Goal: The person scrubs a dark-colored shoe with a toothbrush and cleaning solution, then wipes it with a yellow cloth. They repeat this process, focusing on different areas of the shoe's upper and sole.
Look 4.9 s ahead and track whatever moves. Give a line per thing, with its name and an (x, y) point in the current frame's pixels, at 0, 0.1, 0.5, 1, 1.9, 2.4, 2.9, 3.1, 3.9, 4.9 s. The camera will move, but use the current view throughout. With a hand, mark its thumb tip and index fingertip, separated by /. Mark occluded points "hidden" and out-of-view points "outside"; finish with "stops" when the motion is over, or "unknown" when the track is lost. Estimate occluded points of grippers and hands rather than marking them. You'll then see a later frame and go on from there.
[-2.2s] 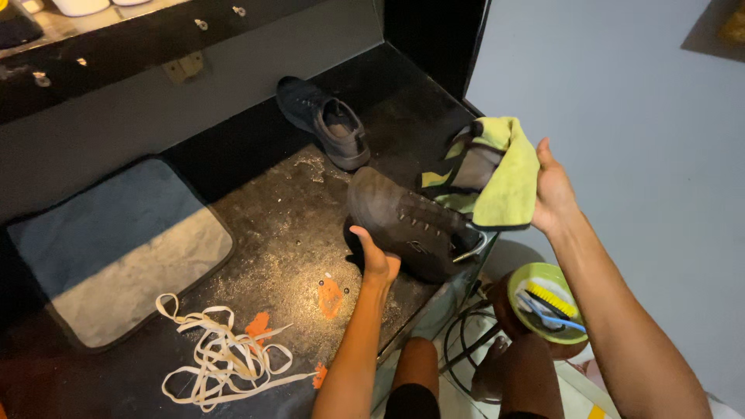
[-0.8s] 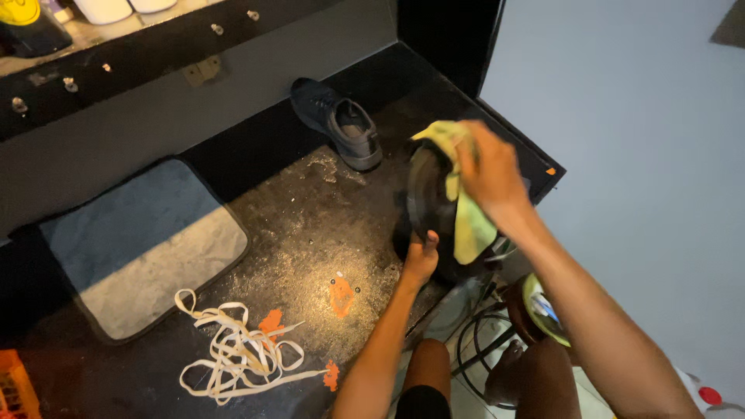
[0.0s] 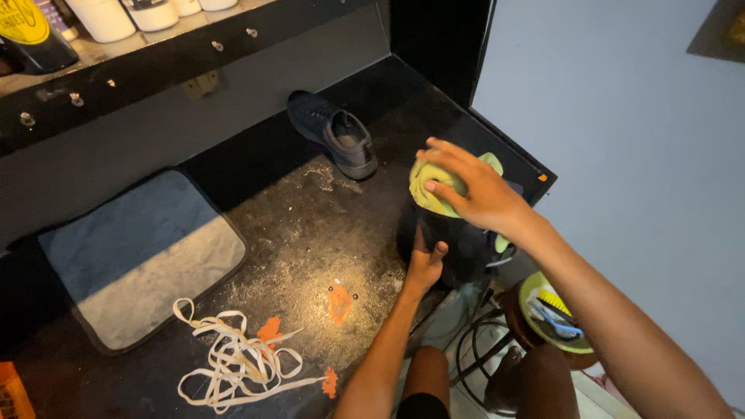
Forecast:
dark shoe with shoe tree: (456, 233) (457, 230) (464, 219) (466, 233) (487, 240) (488, 243) (491, 225) (480, 219) (470, 249) (462, 229)
yellow microfiber cloth: (440, 189) (435, 180) (495, 183) (479, 178) (524, 160) (527, 187) (542, 177) (522, 168) (521, 215) (555, 189)
left hand: (445, 247)/(434, 219) (448, 246)/(434, 218) (459, 257)/(435, 216) (460, 262)/(446, 222) (486, 293)/(465, 234) (489, 285)/(467, 236) (500, 278)/(457, 227) (492, 269)/(447, 223) (495, 274)/(457, 227) (444, 241)/(434, 233)
right hand: (430, 191)/(421, 165) (425, 190)/(422, 159) (473, 149)/(473, 154) (447, 169)/(445, 175) (516, 163)/(495, 196) (543, 167)/(532, 209) (575, 160)/(544, 171) (529, 189)/(513, 179) (477, 268)/(478, 261) (576, 119)/(554, 139)

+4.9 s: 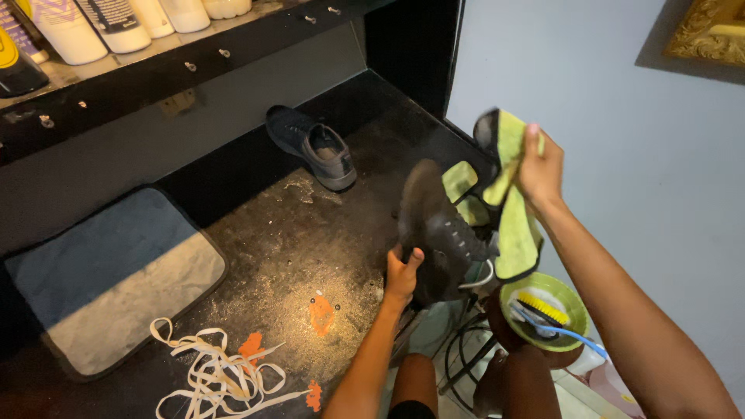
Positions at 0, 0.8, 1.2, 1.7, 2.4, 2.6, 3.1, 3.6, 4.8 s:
dark shoe with shoe tree: (440, 235) (422, 236) (432, 239) (440, 240) (427, 223) (423, 223) (436, 234) (436, 241) (441, 260)
yellow microfiber cloth: (512, 192) (430, 191) (452, 199) stops
left hand: (423, 248)/(414, 240) (387, 233)/(414, 227) (407, 243)/(417, 232) (424, 267)/(423, 250) (407, 259)/(407, 251) (380, 253)/(415, 253) (390, 261)/(419, 271) (371, 253)/(390, 248) (404, 272)/(402, 277)
right hand: (539, 128)/(520, 147) (483, 191)/(447, 197) (485, 255)/(473, 255) (486, 253)/(476, 248) (443, 253)/(466, 233) (465, 247)/(465, 218) (469, 213)/(483, 201) (460, 219)/(478, 216) (456, 262)/(495, 224)

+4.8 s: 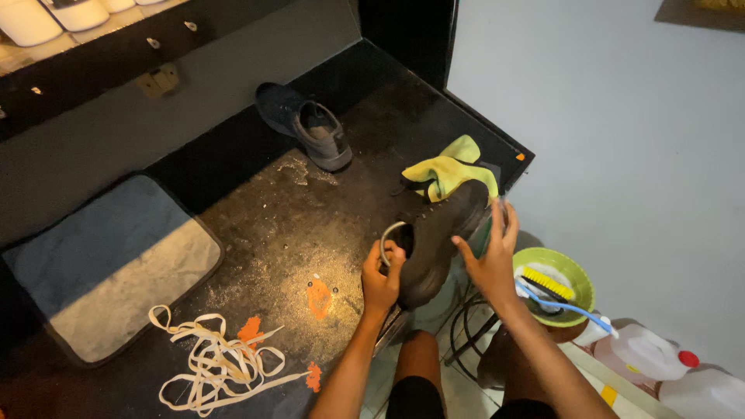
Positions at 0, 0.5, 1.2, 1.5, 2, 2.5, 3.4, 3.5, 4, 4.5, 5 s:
blue long-handled brush: (566, 307) (566, 307) (587, 312) (589, 299) (586, 309) (593, 300) (590, 304) (591, 291) (497, 208) (461, 240) (470, 244)
left hand: (402, 255)/(401, 260) (431, 273)/(419, 269) (426, 263)/(416, 259) (426, 261)/(416, 258) (425, 262)/(416, 259) (425, 265)/(420, 269) (421, 262)/(421, 261) (416, 259)/(419, 260) (411, 249)/(424, 255) (393, 245)/(425, 249) (376, 247)/(422, 253)
right hand: (456, 243)/(496, 204) (538, 286)/(541, 281) (546, 311)/(548, 313) (550, 300)/(546, 301) (551, 310)/(550, 314) (545, 291)/(552, 292) (545, 290)/(555, 298) (545, 268)/(555, 283) (453, 238)/(468, 228) (424, 278)/(440, 265) (431, 270)/(447, 260)

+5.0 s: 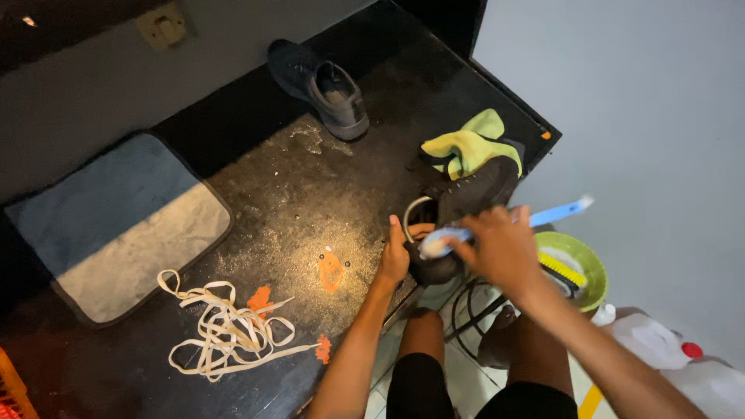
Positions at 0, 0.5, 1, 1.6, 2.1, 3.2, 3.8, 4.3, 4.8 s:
dark shoe with shoe tree: (466, 207) (465, 211) (470, 208) (466, 212) (462, 214) (457, 222) (459, 222) (459, 219) (454, 224)
blue long-handled brush: (505, 225) (509, 223) (506, 231) (502, 239) (526, 212) (513, 194) (532, 175) (522, 168) (503, 174)
left hand: (390, 223)/(437, 231) (396, 230)/(447, 232) (398, 230)/(443, 229) (423, 233)/(443, 229) (427, 225)/(441, 222) (420, 222)/(443, 220) (426, 224)/(442, 224) (432, 227)/(445, 222) (451, 242)/(449, 222)
right hand: (448, 249)/(465, 239) (450, 241)/(471, 235) (437, 254)/(458, 244) (446, 261)/(466, 253) (471, 232)/(488, 227) (464, 221)/(481, 213) (473, 194)/(494, 193) (470, 196)/(488, 192) (453, 208)/(470, 202)

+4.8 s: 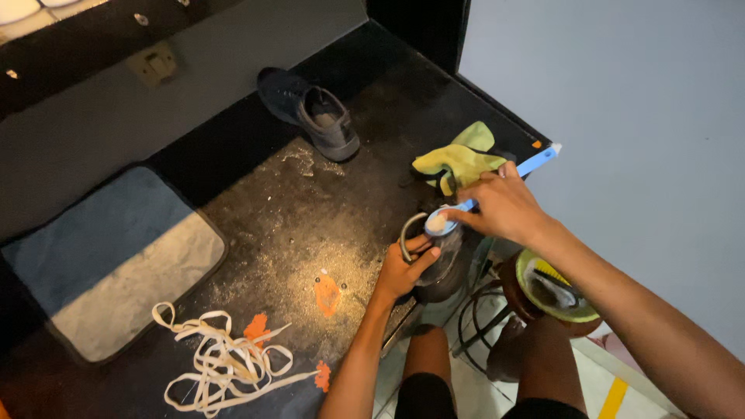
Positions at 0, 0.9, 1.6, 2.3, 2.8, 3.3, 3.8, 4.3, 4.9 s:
dark shoe with shoe tree: (448, 239) (453, 232) (457, 228) (460, 226) (460, 225) (459, 227) (452, 235) (451, 237) (455, 231)
blue long-handled brush: (494, 187) (543, 187) (504, 216) (490, 234) (477, 250) (484, 237) (519, 209) (503, 208) (492, 231)
left hand: (446, 257)/(443, 237) (431, 256)/(430, 235) (429, 247)/(432, 235) (402, 235)/(430, 234) (403, 230)/(443, 227) (402, 235)/(434, 230) (402, 234)/(434, 226) (408, 234)/(437, 223) (409, 231)/(442, 223)
right hand: (445, 223)/(463, 216) (485, 219)/(506, 209) (457, 248)/(474, 240) (438, 269)/(458, 254) (419, 282)/(441, 265) (426, 263)/(446, 251) (462, 231)/(483, 229) (453, 235)/(470, 229) (441, 260)/(455, 252)

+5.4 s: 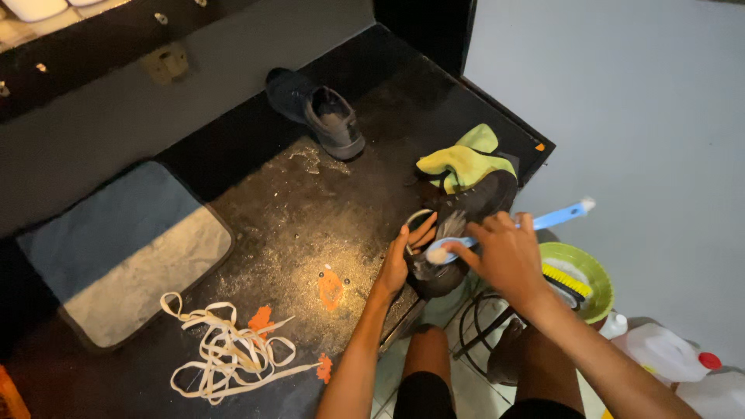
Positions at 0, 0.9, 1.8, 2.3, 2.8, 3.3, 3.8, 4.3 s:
blue long-handled brush: (510, 230) (479, 247) (525, 236) (516, 209) (499, 216) (503, 200) (506, 194) (528, 193)
left hand: (409, 232)/(437, 221) (398, 232)/(442, 230) (433, 240)/(441, 221) stops
right hand: (448, 253)/(471, 242) (416, 267)/(441, 258) (467, 259)/(486, 252) (462, 237)/(481, 231) (449, 243)/(465, 235) (449, 222)/(467, 220) (454, 228)/(471, 220) (475, 217)/(491, 212)

